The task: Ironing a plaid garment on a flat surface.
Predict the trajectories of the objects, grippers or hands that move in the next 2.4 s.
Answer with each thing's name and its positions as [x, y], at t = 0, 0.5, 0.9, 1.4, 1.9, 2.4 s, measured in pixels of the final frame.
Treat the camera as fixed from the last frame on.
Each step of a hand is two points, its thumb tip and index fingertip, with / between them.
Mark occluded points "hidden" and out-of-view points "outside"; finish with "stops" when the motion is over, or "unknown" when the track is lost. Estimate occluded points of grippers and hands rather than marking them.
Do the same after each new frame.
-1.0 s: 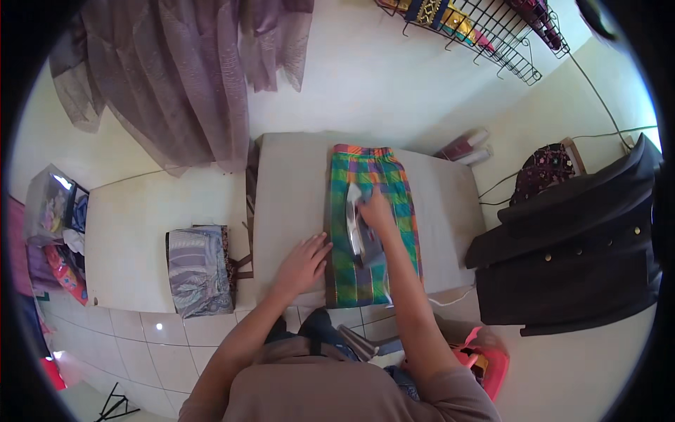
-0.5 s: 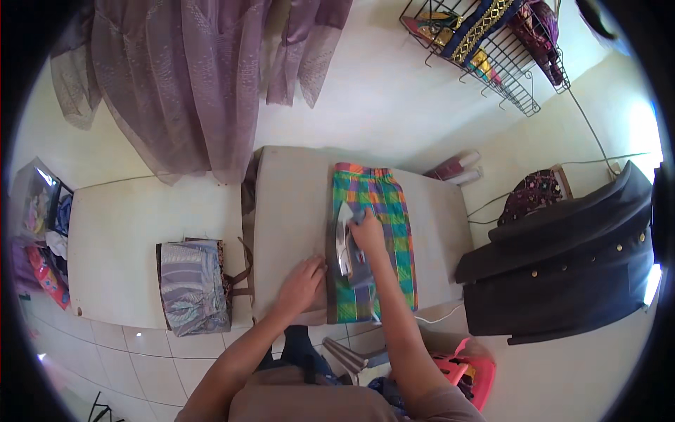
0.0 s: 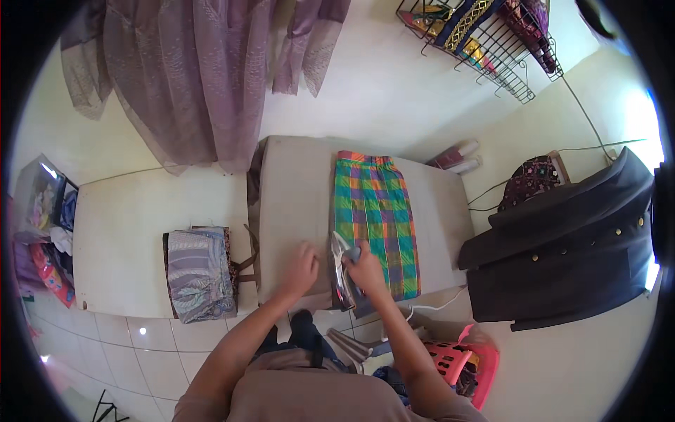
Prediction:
silver and gray clothes iron: [347, 273] [346, 210] [369, 277] [366, 221] [381, 240] [386, 249]
left hand: [315, 262]/[316, 255] [330, 274]/[333, 261] [334, 273]/[336, 261] [349, 251]/[348, 238] [360, 241]/[356, 221] [351, 243]/[350, 225]
right hand: [342, 256]/[358, 244] [347, 186]/[363, 177] [369, 262]/[386, 251] [367, 200]/[380, 187] [377, 223]/[389, 213] [381, 236]/[389, 226]

